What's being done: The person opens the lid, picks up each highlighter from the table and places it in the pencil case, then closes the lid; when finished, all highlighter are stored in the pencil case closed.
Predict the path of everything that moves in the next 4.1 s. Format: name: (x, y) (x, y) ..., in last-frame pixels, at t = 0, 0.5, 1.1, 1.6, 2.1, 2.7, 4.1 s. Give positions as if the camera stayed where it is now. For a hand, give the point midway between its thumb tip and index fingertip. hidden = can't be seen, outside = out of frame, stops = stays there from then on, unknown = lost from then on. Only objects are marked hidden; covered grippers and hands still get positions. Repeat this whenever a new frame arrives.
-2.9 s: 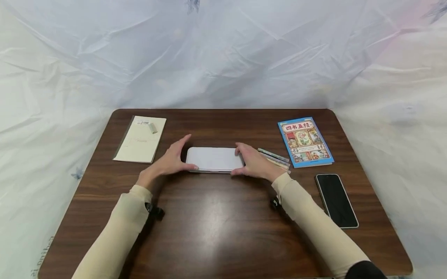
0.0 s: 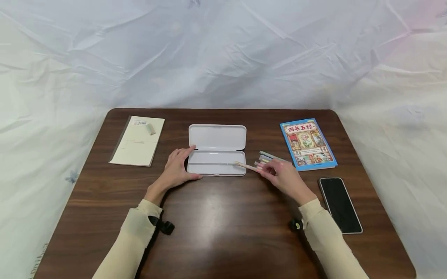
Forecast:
peach highlighter: (250, 167) (227, 164) (207, 167) (206, 170) stops
blue highlighter: (268, 173) (268, 173) (268, 173) (268, 173) (268, 173) (268, 173) (246, 163)
right hand: (263, 173) (239, 167) (219, 169) (220, 170) (250, 173) (278, 182) (259, 169)

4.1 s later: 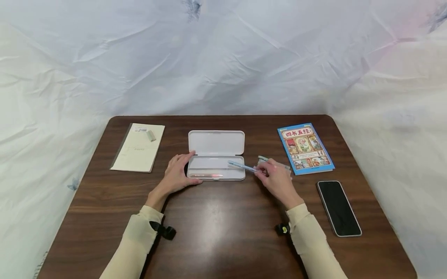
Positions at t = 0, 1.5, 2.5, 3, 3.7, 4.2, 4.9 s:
blue highlighter: (244, 167) (206, 171) stops
coral pink highlighter: (272, 177) (272, 177) (272, 177) (272, 179) (269, 176) (249, 169) (213, 171)
right hand: (258, 173) (219, 172) (280, 183) (283, 187) (280, 184) (257, 174) (221, 173)

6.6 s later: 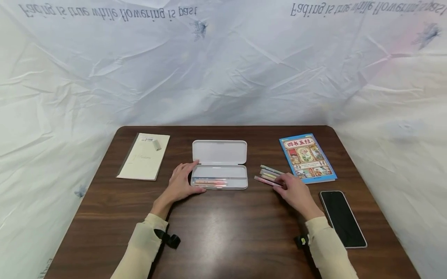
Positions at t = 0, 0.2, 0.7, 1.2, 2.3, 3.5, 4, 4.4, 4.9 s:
purple-pink highlighter: (270, 183) (271, 183) (271, 183) (266, 179) (211, 173) stops
right hand: (277, 187) (281, 189) (283, 192) (278, 187) (219, 174) (262, 177) (294, 183) (293, 187) (290, 187)

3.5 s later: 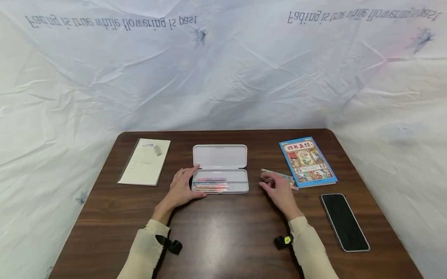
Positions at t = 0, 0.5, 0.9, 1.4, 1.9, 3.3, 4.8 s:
orange highlighter: (279, 184) (279, 184) (281, 185) (278, 184) (261, 176) (213, 176) (210, 177)
right hand: (263, 181) (295, 187) (294, 191) (291, 191) (271, 181) (219, 175) (271, 182)

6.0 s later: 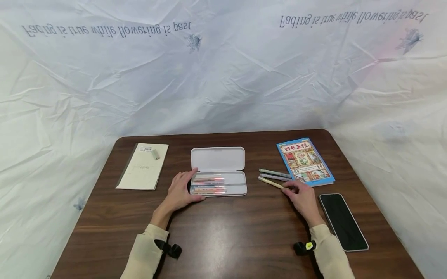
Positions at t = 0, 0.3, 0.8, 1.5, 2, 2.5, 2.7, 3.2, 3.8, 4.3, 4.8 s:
yellow highlighter: (275, 184) (272, 182) (248, 176) (211, 176) stops
lavender-gray highlighter: (276, 177) (276, 177) (276, 177) (276, 177) (276, 177) (276, 177) (276, 177) (276, 177) (275, 179) (273, 177) (250, 174)
right hand: (286, 188) (284, 187) (257, 179) (223, 175) (221, 177) (243, 175) (261, 176) (285, 181) (286, 184) (283, 181) (259, 178)

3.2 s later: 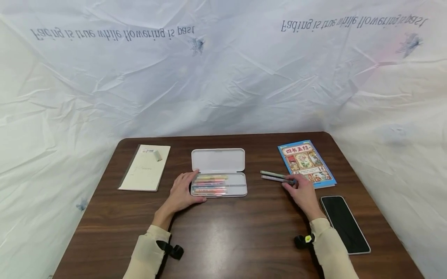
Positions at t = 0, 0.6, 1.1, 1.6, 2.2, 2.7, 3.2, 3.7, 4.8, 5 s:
lavender-gray highlighter: (278, 180) (277, 181) (275, 179) (252, 176) (213, 178) stops
pale green highlighter: (277, 175) (277, 175) (277, 175) (277, 175) (277, 175) (277, 175) (277, 175) (277, 175) (273, 176) (266, 176)
right hand: (286, 183) (288, 186) (285, 183) (260, 180) (224, 180) (220, 180) (235, 176) (282, 175) (283, 178) (276, 178)

